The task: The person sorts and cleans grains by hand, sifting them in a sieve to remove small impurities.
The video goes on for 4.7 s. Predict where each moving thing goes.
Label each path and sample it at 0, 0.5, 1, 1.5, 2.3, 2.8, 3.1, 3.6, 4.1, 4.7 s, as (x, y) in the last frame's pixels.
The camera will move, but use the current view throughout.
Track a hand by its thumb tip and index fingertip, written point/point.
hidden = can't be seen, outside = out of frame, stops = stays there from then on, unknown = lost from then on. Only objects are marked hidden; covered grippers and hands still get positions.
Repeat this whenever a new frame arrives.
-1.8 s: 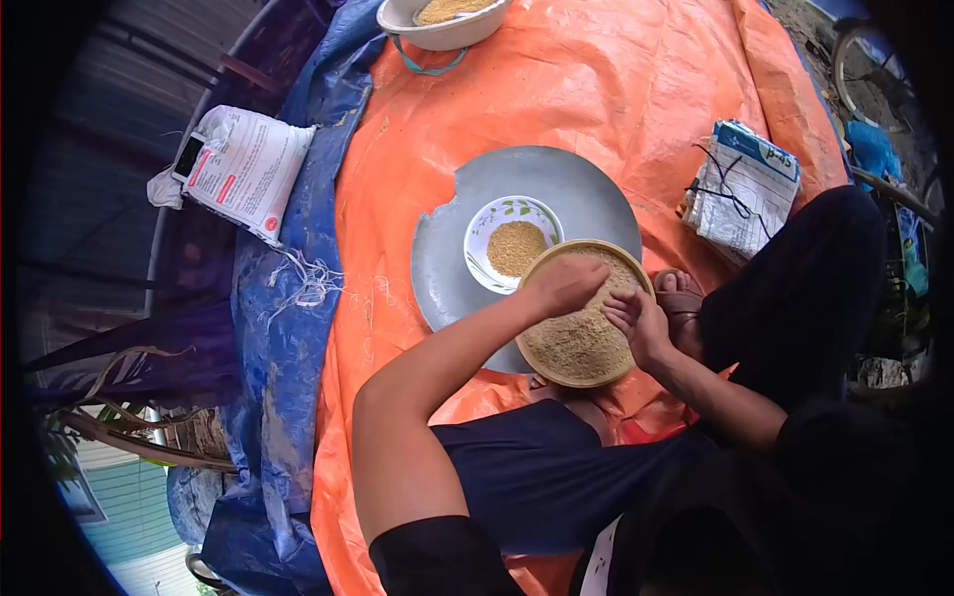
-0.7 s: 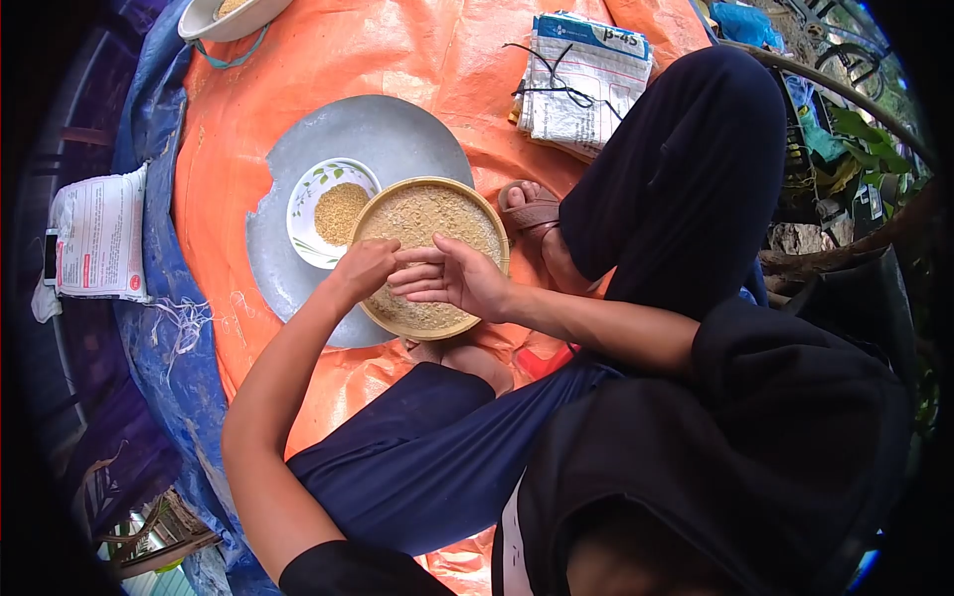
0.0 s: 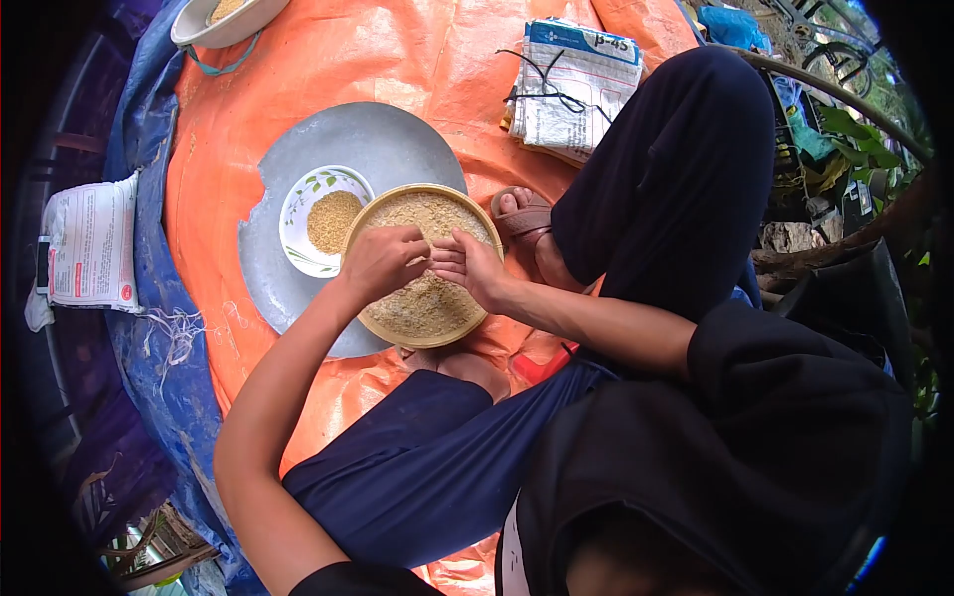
left hand: (423, 263)/(421, 255) (388, 286)/(388, 280) (400, 285)/(396, 280) (399, 279)/(398, 275) (401, 276)/(399, 273) (402, 257)/(402, 253) (431, 259)/(431, 252) (400, 250)/(396, 249) (377, 243)/(371, 241) (382, 249)/(376, 249)
right hand: (458, 227)/(434, 244) (437, 266)/(422, 274) (439, 272)/(421, 259) (439, 263)/(425, 259) (438, 260)/(425, 264) (442, 242)/(425, 253) (446, 237)/(429, 256) (427, 267)/(411, 263) (428, 280)/(411, 270) (420, 297)/(401, 289)

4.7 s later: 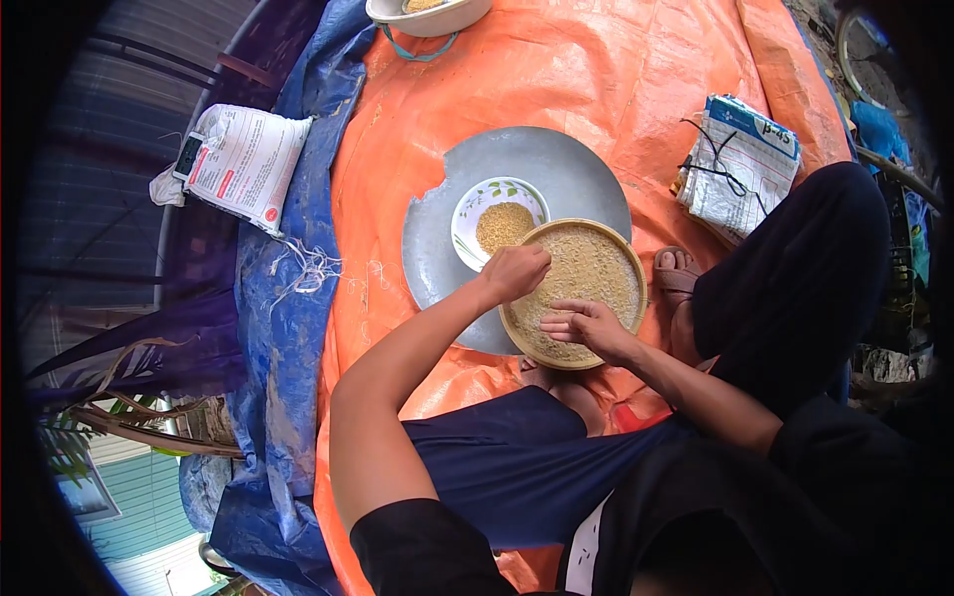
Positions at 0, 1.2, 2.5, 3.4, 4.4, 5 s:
left hand: (548, 267)/(542, 265) (548, 233)/(545, 228) (290, 179)/(289, 176) (207, 134)/(195, 143) (207, 135)/(197, 142) (220, 153)/(205, 154)
right hand: (569, 319)/(553, 307) (568, 338)/(547, 328) (527, 311)/(518, 318) (526, 233)/(517, 240) (502, 249)/(495, 256) (484, 262)/(475, 268)

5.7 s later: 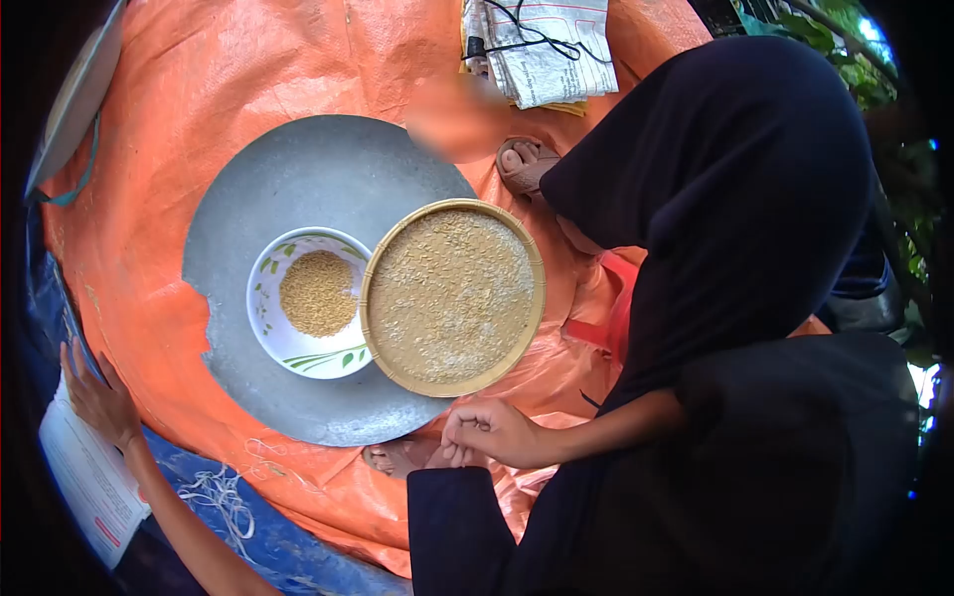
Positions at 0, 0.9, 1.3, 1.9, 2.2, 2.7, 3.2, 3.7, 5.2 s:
right hand: (449, 432)/(449, 443) (598, 391)/(597, 407) (600, 398)/(597, 411) (551, 333)/(546, 350) (540, 333)/(537, 349) (556, 344)/(546, 359) (566, 314)/(537, 351) (542, 345)/(532, 361) (528, 271)/(504, 305)

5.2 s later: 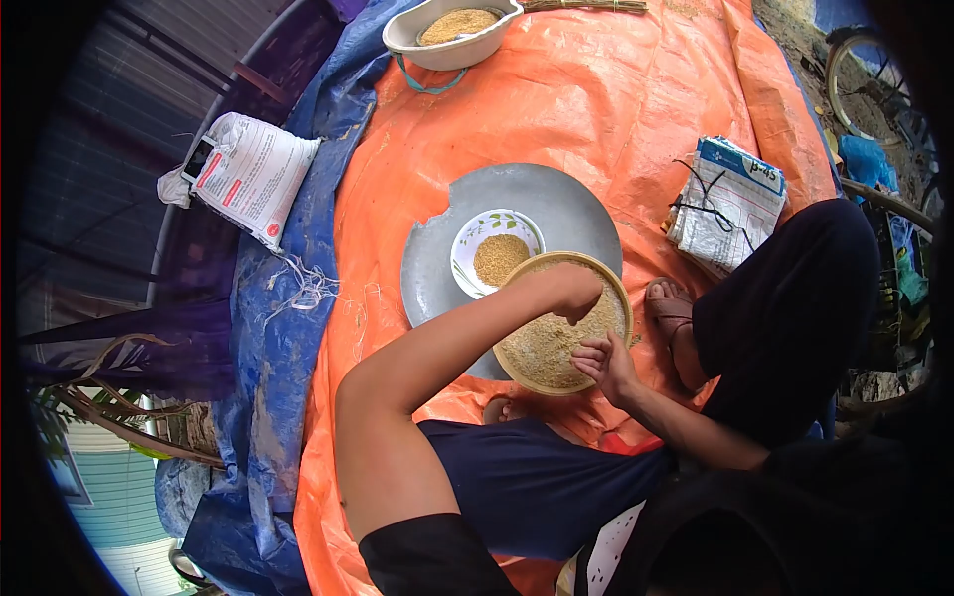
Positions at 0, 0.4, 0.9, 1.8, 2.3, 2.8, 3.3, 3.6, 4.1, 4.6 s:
left hand: (572, 315)/(571, 313) (575, 320)/(578, 308) (545, 341)/(557, 325) (557, 312)/(557, 307) (535, 311)/(530, 312) (583, 346)/(585, 347) (542, 316)/(537, 304) (532, 321)/(532, 307) (546, 334)/(532, 316) (537, 315)/(534, 312)
right hand: (611, 328)/(583, 343) (596, 343)/(573, 354) (581, 357)/(566, 370) (589, 341)/(573, 356) (586, 348)/(569, 363) (601, 335)/(565, 344) (585, 346)/(554, 364) (575, 354)/(552, 372) stops

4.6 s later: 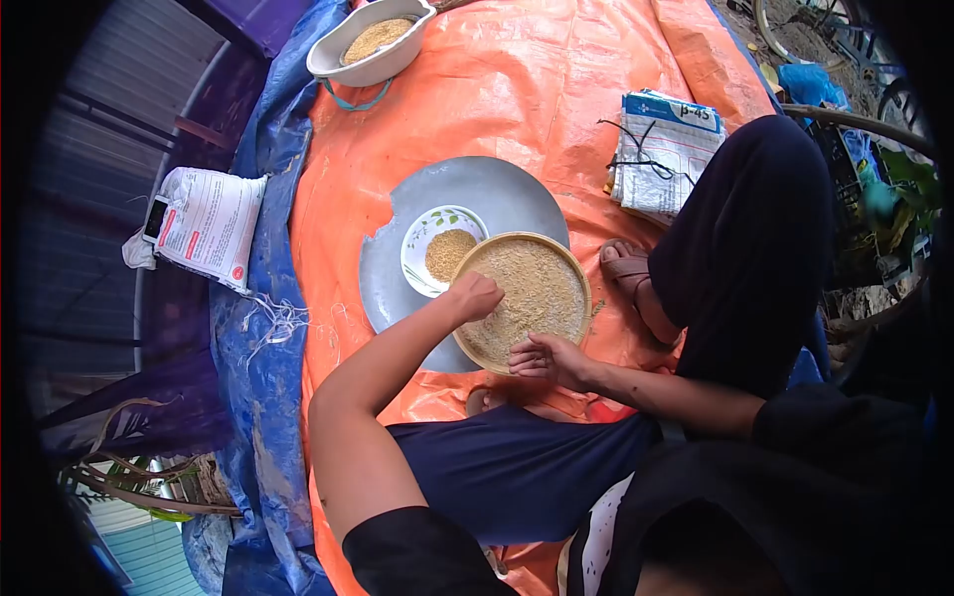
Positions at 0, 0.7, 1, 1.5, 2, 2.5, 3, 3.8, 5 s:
left hand: (491, 301)/(488, 298) (484, 295)/(477, 289) (541, 305)/(529, 313) (548, 329)/(532, 333) (549, 344)/(544, 335) (561, 327)/(554, 326) (538, 307)/(529, 302) (496, 321)/(492, 313) (517, 308)/(502, 291)
right hand: (531, 332)/(513, 352) (540, 318)/(524, 336) (562, 295)/(526, 314) (558, 302)/(518, 322) (563, 301)/(524, 308) (567, 298)/(525, 305) (565, 304)/(524, 331) (546, 316)/(516, 346) (545, 316)/(517, 346)

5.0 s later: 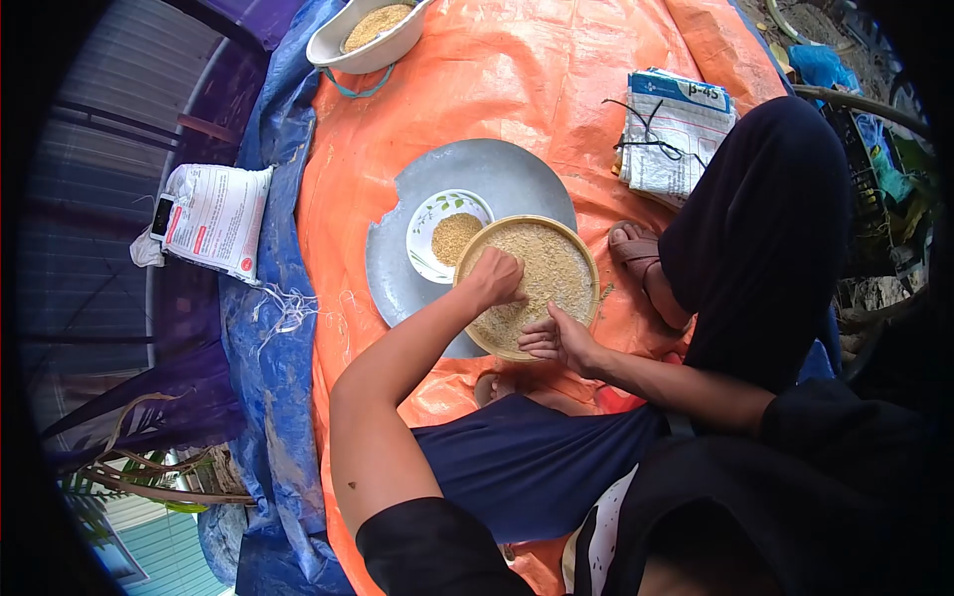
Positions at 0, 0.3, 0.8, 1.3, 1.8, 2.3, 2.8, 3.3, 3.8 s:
left hand: (523, 292)/(507, 276) (530, 300)/(522, 292) (527, 294)/(523, 290) (515, 294)/(510, 294) (520, 289)/(509, 289) (529, 296)/(516, 290) (553, 311)/(549, 316) (544, 285)/(536, 292) (494, 297)/(497, 290)
right hand: (551, 301)/(523, 332) (549, 303)/(523, 333) (550, 304)/(523, 333) (548, 306)/(523, 336) (546, 309)/(524, 337) (547, 309)/(525, 336) (566, 289)/(527, 309) (566, 285)/(522, 301) (536, 316)/(506, 339)

